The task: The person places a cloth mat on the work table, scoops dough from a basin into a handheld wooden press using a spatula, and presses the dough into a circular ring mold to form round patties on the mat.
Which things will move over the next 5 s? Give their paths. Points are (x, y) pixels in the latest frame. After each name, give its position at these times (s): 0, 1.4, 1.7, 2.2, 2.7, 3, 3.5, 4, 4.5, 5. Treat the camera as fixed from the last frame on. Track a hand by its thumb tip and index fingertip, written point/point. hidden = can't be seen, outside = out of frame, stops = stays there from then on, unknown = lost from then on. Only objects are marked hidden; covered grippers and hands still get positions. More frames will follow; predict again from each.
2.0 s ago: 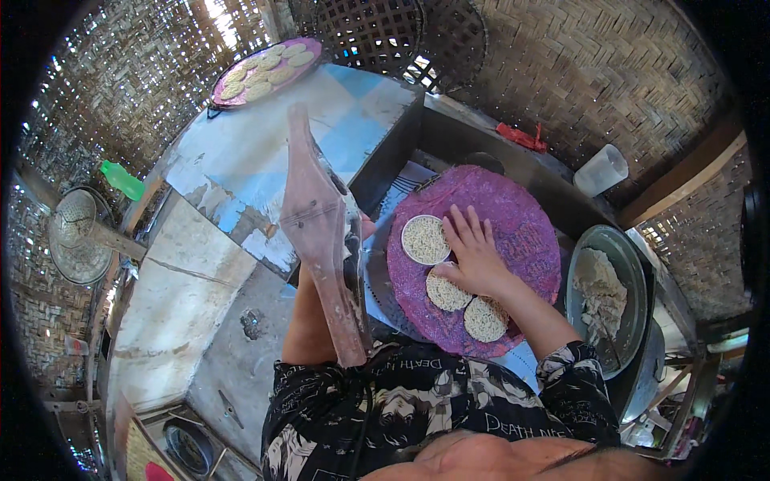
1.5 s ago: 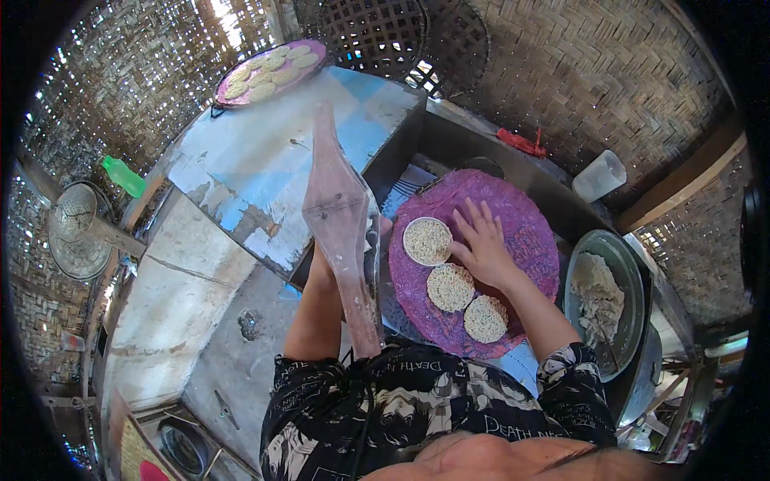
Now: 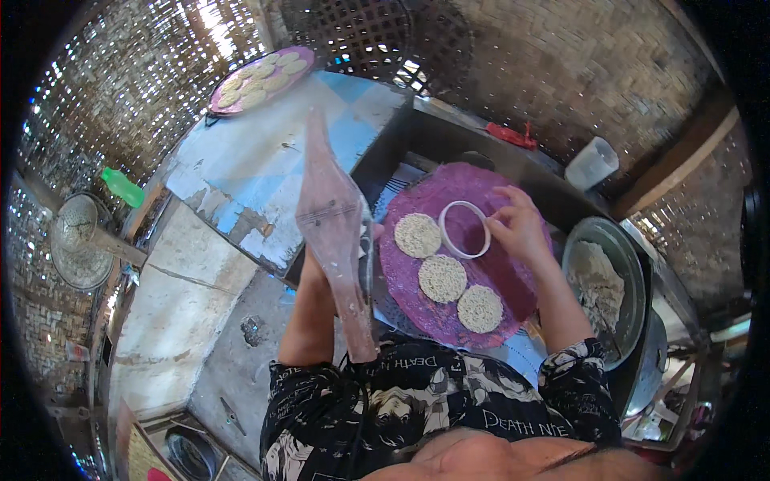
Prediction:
wooden press top with plunger: (330, 219) (458, 257) (522, 225) (549, 246) (525, 246) (525, 236) (522, 259) (592, 236) (647, 360) (659, 299)
wooden press base with dough barrel: (363, 238) (482, 285) (495, 246) (535, 264) (514, 265) (517, 256) (514, 279) (578, 263) (609, 343) (622, 281)
white ring mold: (464, 230) (500, 270) (505, 274) (515, 282) stops
left hand: (360, 223)/(353, 214) (484, 268)/(474, 250) (506, 258)/(493, 228) (466, 150)/(508, 155) (432, 164)/(468, 167) (436, 160)/(472, 164) (427, 171)/(466, 181) (577, 270)/(567, 251) (593, 341)/(597, 334) (639, 291)/(644, 265)
right hand: (489, 224)/(493, 226) (513, 275)/(518, 251) (548, 277)/(514, 288) (578, 264)/(555, 294) (554, 262)/(546, 294) (560, 255)/(556, 283) (552, 277)/(546, 304) (610, 270)/(597, 269) (648, 351)/(671, 334) (678, 322)/(681, 319)

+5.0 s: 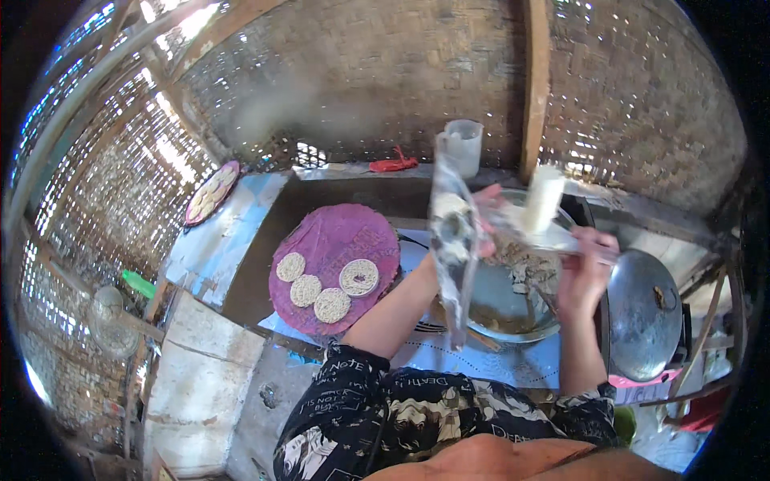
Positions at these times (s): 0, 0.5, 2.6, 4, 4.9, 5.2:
wooden press top with plunger: (538, 228) (449, 230) (423, 289) (437, 303) (443, 306) (435, 293)
wooden press base with dough barrel: (452, 234) (379, 234) (419, 242) (451, 259) (452, 257) (430, 242)
long wooden spatula: (544, 298) (524, 272) (559, 271) (531, 240) (521, 240) (521, 237)
left hand: (481, 235)/(488, 205) (413, 241)/(399, 224) (429, 249)/(434, 236) (460, 274)/(462, 251) (464, 266)/(470, 248) (447, 255)/(456, 235)
right hand: (589, 239)/(597, 233) (535, 300)/(537, 293) (550, 273)/(558, 271) (527, 255)/(527, 243) (511, 255)/(502, 247) (553, 240)/(553, 224)

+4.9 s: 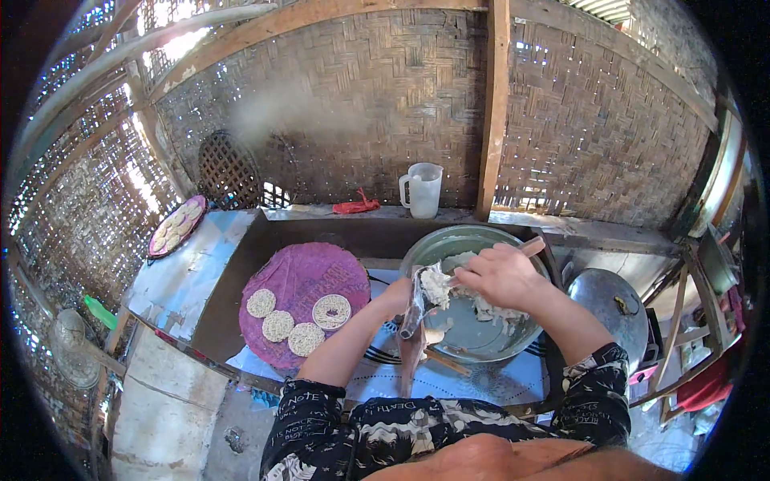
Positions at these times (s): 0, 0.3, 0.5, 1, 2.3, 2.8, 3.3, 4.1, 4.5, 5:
wooden press top with plunger: (413, 339) (404, 328) (409, 334) (405, 332) (405, 331) (412, 335) (434, 307) (449, 303) (431, 300) (429, 301)
wooden press base with dough barrel: (419, 292) (397, 280) (409, 286) (398, 280) (400, 280) (414, 284) (416, 258) (436, 257) (411, 251) (399, 249)
long wooden spatula: (487, 267) (489, 263) (489, 257) (490, 254) (489, 257) (485, 261) (483, 277) (494, 256) (485, 291) (500, 283)
left hand: (430, 300)/(435, 283) (414, 291)/(421, 272) (422, 294)/(423, 280) (418, 299)/(424, 271) (417, 302)/(418, 277) (425, 296)/(424, 281) (413, 239)/(426, 234) (435, 258)/(438, 247) (422, 249)/(432, 244) (409, 253)/(412, 246)
right hand: (478, 282)/(469, 276) (517, 263)/(516, 249) (505, 264)/(503, 252) (509, 260)/(510, 248) (511, 262)/(510, 250) (475, 276)/(478, 268) (494, 291)/(497, 280) (495, 274)/(503, 265) (493, 296)/(498, 287) (507, 294)/(509, 287)

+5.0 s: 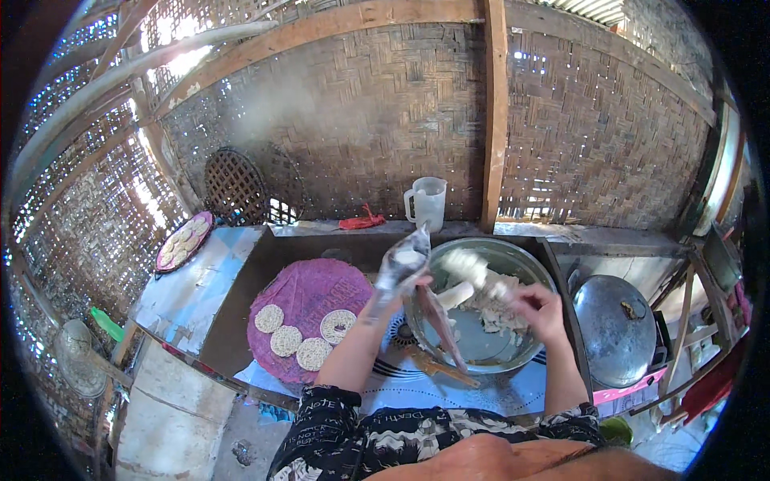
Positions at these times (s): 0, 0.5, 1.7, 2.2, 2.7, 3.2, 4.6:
wooden press top with plunger: (436, 313) (402, 317) (424, 270) (391, 287) (407, 325) (336, 307) (363, 286)
wooden press base with dough barrel: (404, 262) (384, 257) (439, 293) (324, 288) (310, 331) (311, 339) (342, 306)
long wooden spatula: (505, 292) (461, 291) (481, 314) (502, 300) (499, 336) stops
left hand: (414, 265)/(418, 258) (373, 277)/(389, 276) (432, 296)/(425, 282) (358, 284)/(342, 269) (335, 344)/(321, 286) (328, 358)/(323, 334) (291, 241)/(306, 245)
right hand: (512, 303)/(514, 296) (472, 301)/(477, 288) (491, 327)/(493, 323) (505, 312)/(509, 303) (443, 300)/(389, 320) (351, 363)/(343, 297) (393, 296)/(393, 321)

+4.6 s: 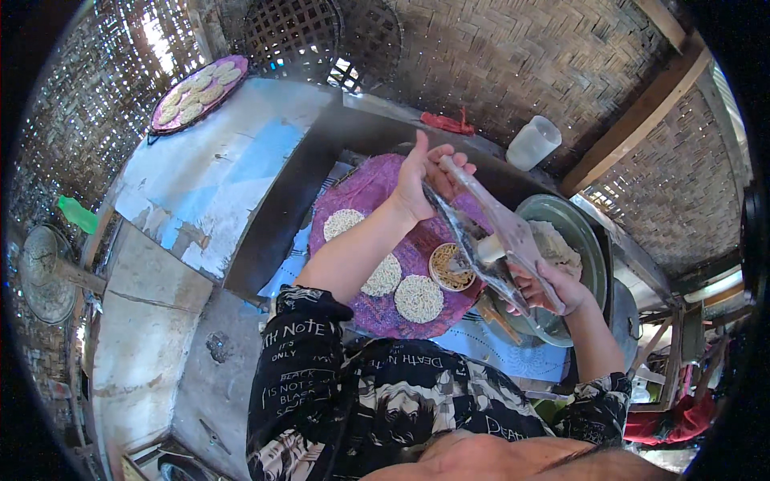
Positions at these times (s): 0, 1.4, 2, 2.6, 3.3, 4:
wooden press top with plunger: (511, 234) (528, 227) (277, 246) (271, 255) (322, 237) (469, 207)
wooden press base with dough barrel: (473, 247) (496, 242) (327, 259) (321, 274) (382, 251) (438, 229)
white ring mold: (452, 267) (452, 267) (450, 268) (435, 240) (408, 241) (410, 239)
left hand: (415, 131)/(445, 148) (446, 164)/(483, 160) (364, 245)/(356, 220) (326, 248)/(318, 224) (347, 246)/(338, 224) (354, 110)/(405, 113)
right hand: (542, 260)/(508, 274) (554, 273)/(519, 267) (473, 260)/(479, 262) (459, 232)/(466, 232) (437, 227)/(439, 225) (501, 211)/(469, 244)

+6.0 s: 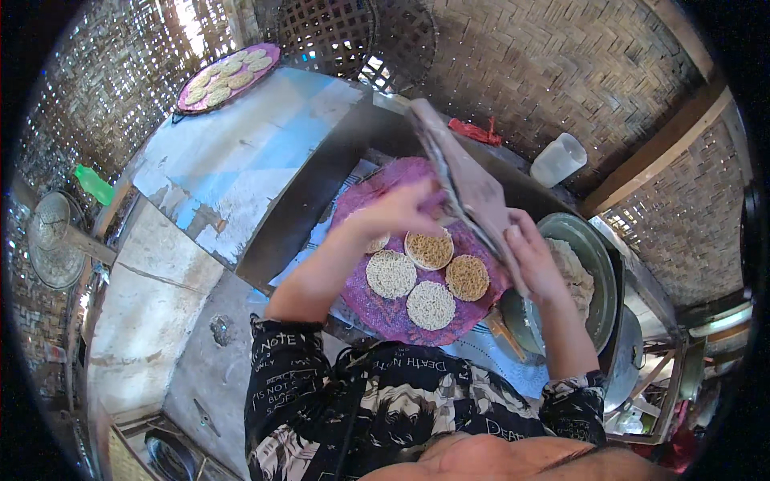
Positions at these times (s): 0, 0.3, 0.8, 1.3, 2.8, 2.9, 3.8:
wooden press top with plunger: (479, 195) (354, 220) (284, 248) (288, 248) (286, 248) (286, 247) (288, 271)
wooden press base with dough barrel: (462, 210) (392, 253) (325, 269) (325, 266) (319, 271) (319, 271) (323, 286)
white ring mold: (428, 245) (428, 245) (426, 248) (428, 247) (484, 237) (484, 238) (488, 284)
left hand: (429, 205)/(446, 181) (382, 221)/(372, 207) (333, 233)/(317, 224) (342, 239)/(328, 224) (333, 242)/(324, 225) (333, 242)/(325, 224) (349, 271)/(329, 256)
right hand: (504, 227)/(493, 220) (460, 238)/(460, 237) (449, 244)/(456, 244) (451, 246)/(458, 244) (505, 240)/(508, 243) (508, 239)/(511, 241) (501, 288)/(496, 291)

